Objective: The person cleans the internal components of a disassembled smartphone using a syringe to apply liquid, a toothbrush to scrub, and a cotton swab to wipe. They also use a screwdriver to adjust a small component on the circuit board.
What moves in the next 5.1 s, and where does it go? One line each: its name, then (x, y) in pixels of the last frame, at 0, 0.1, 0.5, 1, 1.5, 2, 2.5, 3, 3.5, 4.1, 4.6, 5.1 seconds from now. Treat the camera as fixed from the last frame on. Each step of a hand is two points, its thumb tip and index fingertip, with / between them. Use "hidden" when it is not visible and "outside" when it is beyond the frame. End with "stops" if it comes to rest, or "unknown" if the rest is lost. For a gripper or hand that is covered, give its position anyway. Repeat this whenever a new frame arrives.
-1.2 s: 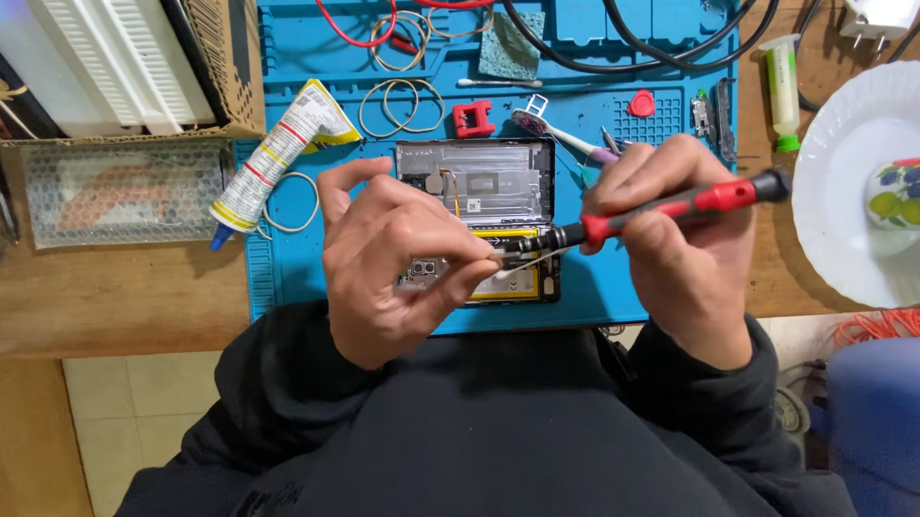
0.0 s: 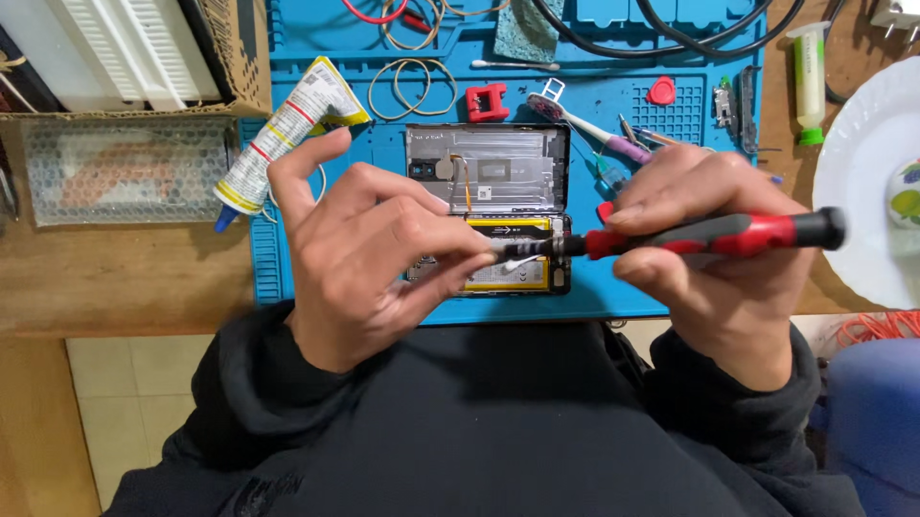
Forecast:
red and black screwdriver: (676, 238) (676, 237) (650, 196) (604, 171) (509, 175) (500, 180) (489, 186) (490, 192) (429, 213) (469, 226) (475, 226) (408, 195)
left hand: (495, 246)/(480, 242) (496, 244)/(479, 246) (466, 218)/(454, 219) (357, 204)/(363, 154) (351, 203)/(375, 187) (341, 207)/(386, 204) (341, 205)/(386, 209) (342, 207)/(386, 210) (366, 199)/(389, 203) (467, 217)/(457, 206) (467, 225)/(448, 214) (399, 201)/(370, 183)
right hand: (623, 256)/(632, 218) (623, 250)/(631, 214) (660, 219)/(642, 166) (583, 180)/(708, 75) (502, 187)/(570, 130) (493, 195)/(557, 144) (488, 204)/(527, 146) (487, 204)/(525, 151) (462, 241)/(448, 201) (479, 224)/(494, 210) (498, 214)/(507, 198) (766, 141)/(766, 121)

